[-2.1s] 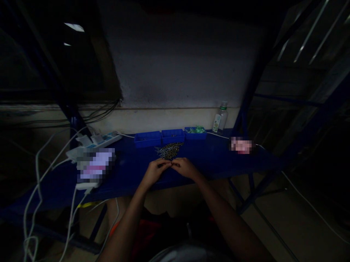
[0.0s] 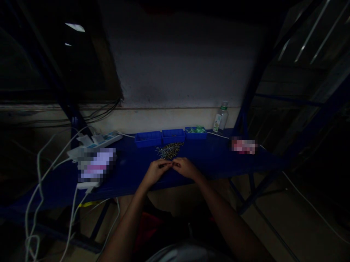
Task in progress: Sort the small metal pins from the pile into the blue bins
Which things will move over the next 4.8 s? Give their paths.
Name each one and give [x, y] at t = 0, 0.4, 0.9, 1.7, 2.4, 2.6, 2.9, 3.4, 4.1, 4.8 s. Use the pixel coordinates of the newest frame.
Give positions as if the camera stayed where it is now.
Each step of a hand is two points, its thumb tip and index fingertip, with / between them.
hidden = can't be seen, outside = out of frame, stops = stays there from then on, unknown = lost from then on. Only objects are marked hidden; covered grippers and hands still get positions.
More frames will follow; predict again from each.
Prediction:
right hand: [173, 166]/[174, 168] [174, 162]/[173, 163] [173, 166]/[171, 167] [172, 164]/[171, 166] [171, 168]/[172, 168] [171, 164]/[171, 164] [173, 162]/[172, 162] [171, 167]/[171, 167] [173, 161]/[172, 161] [173, 161]/[172, 161]

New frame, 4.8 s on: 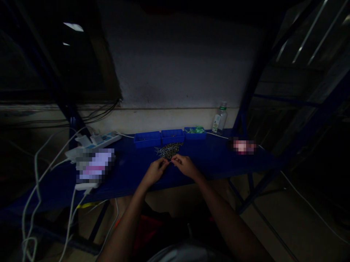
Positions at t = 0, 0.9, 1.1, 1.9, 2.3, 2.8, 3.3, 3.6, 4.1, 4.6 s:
right hand: [173, 161]/[171, 161] [171, 165]/[171, 165] [171, 165]/[171, 165] [171, 166]/[171, 167] [170, 166]/[171, 166] [173, 162]/[172, 163] [172, 167]/[172, 168] [172, 164]/[171, 166] [175, 163]/[173, 164] [172, 167]/[172, 168]

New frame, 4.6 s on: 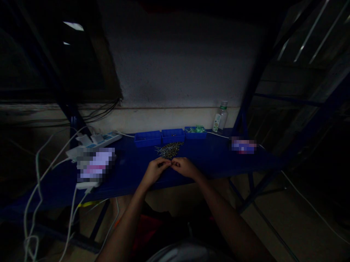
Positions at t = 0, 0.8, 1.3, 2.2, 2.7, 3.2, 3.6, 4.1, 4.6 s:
right hand: [172, 166]/[172, 167] [175, 159]/[173, 159] [175, 161]/[173, 161] [175, 161]/[173, 162] [175, 159]/[173, 161] [170, 162]/[169, 162] [171, 163]/[170, 164] [171, 163]/[170, 164] [170, 166]/[169, 167]

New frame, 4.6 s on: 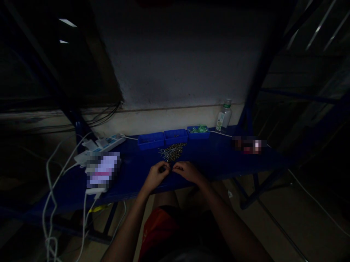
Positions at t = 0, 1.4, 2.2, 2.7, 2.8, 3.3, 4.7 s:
left hand: [169, 169]/[171, 169] [171, 169]/[172, 168] [168, 167]/[169, 167] [171, 169]/[173, 169] [171, 170]/[173, 169] [171, 169]/[172, 168] [174, 174]/[175, 172]

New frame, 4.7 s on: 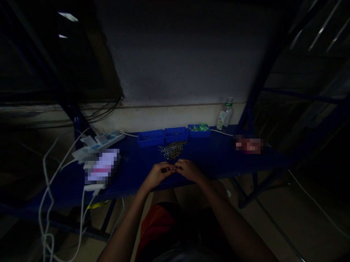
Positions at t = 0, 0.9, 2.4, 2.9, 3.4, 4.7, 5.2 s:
left hand: [175, 172]/[176, 170] [170, 165]/[171, 165] [164, 157]/[163, 155] [168, 160]/[170, 157] [170, 161]/[173, 158] [172, 165]/[174, 163] [173, 166]/[175, 164]
right hand: [176, 170]/[177, 171] [176, 167]/[175, 168] stops

